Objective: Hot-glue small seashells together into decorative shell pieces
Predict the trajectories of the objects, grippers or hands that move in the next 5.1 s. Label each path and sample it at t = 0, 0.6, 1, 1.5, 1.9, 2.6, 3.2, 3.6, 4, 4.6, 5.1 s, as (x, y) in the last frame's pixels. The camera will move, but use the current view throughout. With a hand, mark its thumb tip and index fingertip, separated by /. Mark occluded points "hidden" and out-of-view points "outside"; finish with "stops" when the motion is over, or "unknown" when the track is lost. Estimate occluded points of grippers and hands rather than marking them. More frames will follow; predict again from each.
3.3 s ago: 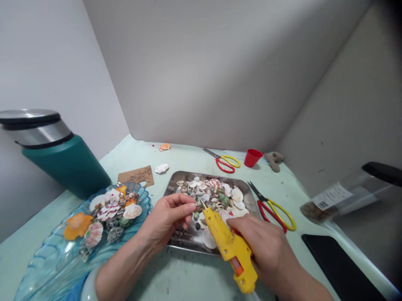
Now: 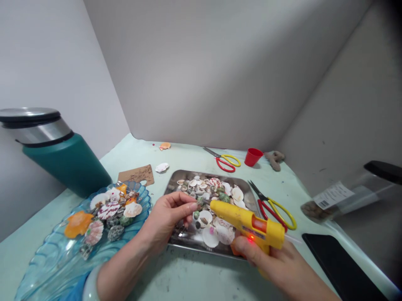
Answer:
yellow hot glue gun: (249, 226) (247, 228) (250, 227) (244, 232) (245, 230) (252, 227) (242, 230) (239, 238) (236, 241) (224, 248) (226, 242)
right hand: (235, 235)/(233, 243) (233, 238)/(227, 234) (233, 236)/(225, 227) (231, 243)/(226, 241) (230, 244)/(228, 247) (234, 237)/(233, 239) (229, 239)/(235, 243) (227, 249)/(240, 255) (225, 248)/(229, 239) (224, 245)/(222, 222) (230, 236)/(223, 217)

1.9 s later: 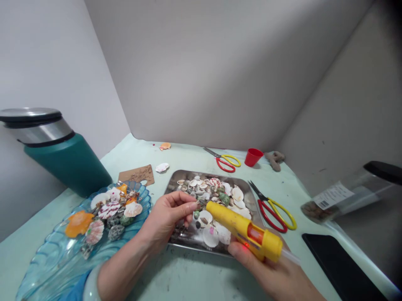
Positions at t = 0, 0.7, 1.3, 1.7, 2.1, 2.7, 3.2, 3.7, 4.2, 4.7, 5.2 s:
yellow hot glue gun: (245, 230) (252, 226) (242, 230) (239, 237) (236, 241) (224, 247) (227, 241) (225, 244) (227, 240) (243, 221) (241, 229)
right hand: (230, 244)/(228, 247) (234, 236)/(233, 239) (229, 239)/(235, 242) (227, 248)/(240, 255) (225, 248)/(229, 238) (225, 245)/(222, 222) (230, 235)/(223, 217) (226, 239)/(223, 217) (229, 236)/(225, 216) (255, 231)/(248, 215) (232, 201)/(229, 203)

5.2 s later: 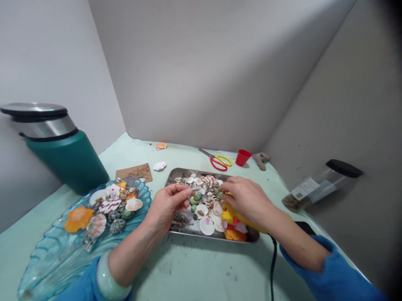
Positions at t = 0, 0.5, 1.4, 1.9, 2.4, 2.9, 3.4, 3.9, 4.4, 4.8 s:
small white seashell: hidden hidden hidden (212, 188) (204, 190) (201, 191) (200, 191) (199, 192) (205, 189) (206, 189)
right hand: (226, 194)/(223, 196) (210, 194)/(209, 194) (213, 193)/(209, 194) (214, 189)/(211, 189) (210, 194)/(205, 192) (207, 196)/(201, 194) (206, 194)/(200, 193) (205, 194)/(201, 195) (210, 193)/(205, 187) (209, 193)/(205, 189)

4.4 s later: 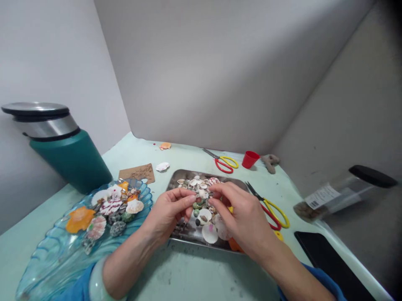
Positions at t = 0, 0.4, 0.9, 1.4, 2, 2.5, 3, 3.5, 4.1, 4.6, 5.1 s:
small metal hair clip: (198, 196) (199, 195) (201, 200) (201, 200) (198, 195) (200, 196) (200, 197) (203, 200) (203, 200) (202, 200) (204, 202)
left hand: (197, 197)/(196, 198) (198, 196)/(197, 199) (201, 201)/(199, 203) (201, 201)/(199, 204) (197, 195)/(196, 196) (198, 196)/(201, 195) (197, 197)/(198, 198) (201, 201)/(202, 200) (201, 201)/(202, 205) (200, 200)/(200, 203) (203, 203)/(202, 205)
right hand: (214, 199)/(208, 192) (213, 199)/(209, 195) (210, 198)/(205, 197) (210, 199)/(206, 200) (212, 200)/(209, 200) (214, 198)/(210, 202) (215, 198)/(211, 204) (218, 200)/(215, 208) (215, 205)/(206, 199) (215, 203)/(210, 193) (212, 204)/(212, 207)

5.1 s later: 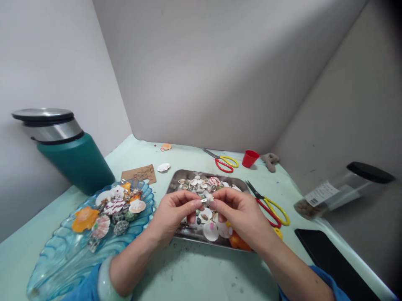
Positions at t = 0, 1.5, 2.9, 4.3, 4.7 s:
yellow hot glue gun: (278, 233) (278, 233) (208, 236) (215, 241) (216, 242)
small metal hair clip: (204, 201) (273, 224) (228, 190) (226, 197) (226, 197)
small white seashell: (210, 197) (279, 218) (234, 188) (229, 193) (229, 194)
left hand: (202, 201)/(202, 203) (278, 228)/(271, 239) (212, 234)/(212, 229) (205, 241)/(206, 244) (205, 242)/(205, 246)
right hand: (212, 202)/(211, 205) (288, 224)/(285, 228) (235, 192)/(236, 196) (230, 196)/(232, 201) (229, 197)/(231, 201)

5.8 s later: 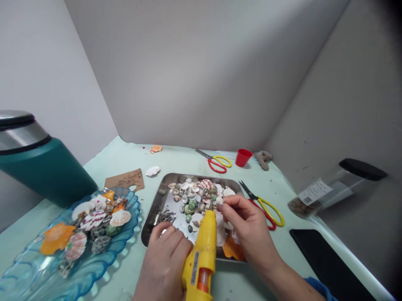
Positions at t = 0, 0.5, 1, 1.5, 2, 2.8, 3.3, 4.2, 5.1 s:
yellow hot glue gun: (202, 257) (203, 257) (201, 255) (200, 255) (169, 216) hidden hidden (178, 202) (178, 202)
small metal hair clip: (216, 205) (215, 206) (215, 205) (216, 202) (230, 194) (237, 193) (233, 196) (219, 213) (215, 217)
small white seashell: (219, 201) (218, 202) (218, 202) (221, 198) (233, 190) (239, 188) (237, 192) (221, 207) (216, 211)
small greenish seashell: hidden hidden hidden hidden hidden hidden (219, 209) (207, 213) (209, 212)
left hand: (191, 254)/(191, 261) (190, 254)/(191, 261) (188, 254)/(190, 261) (189, 254)/(190, 258) (169, 229)/(159, 224) (199, 222)/(203, 225) (217, 210)/(217, 213) (209, 217)/(210, 207) (213, 213)/(208, 209)
right hand: (219, 204)/(221, 208) (218, 205)/(221, 209) (218, 205)/(220, 208) (221, 202)/(223, 206) (233, 194)/(233, 197) (241, 193)/(239, 195) (238, 195)/(236, 199) (226, 211)/(225, 216) (222, 216)/(222, 224)

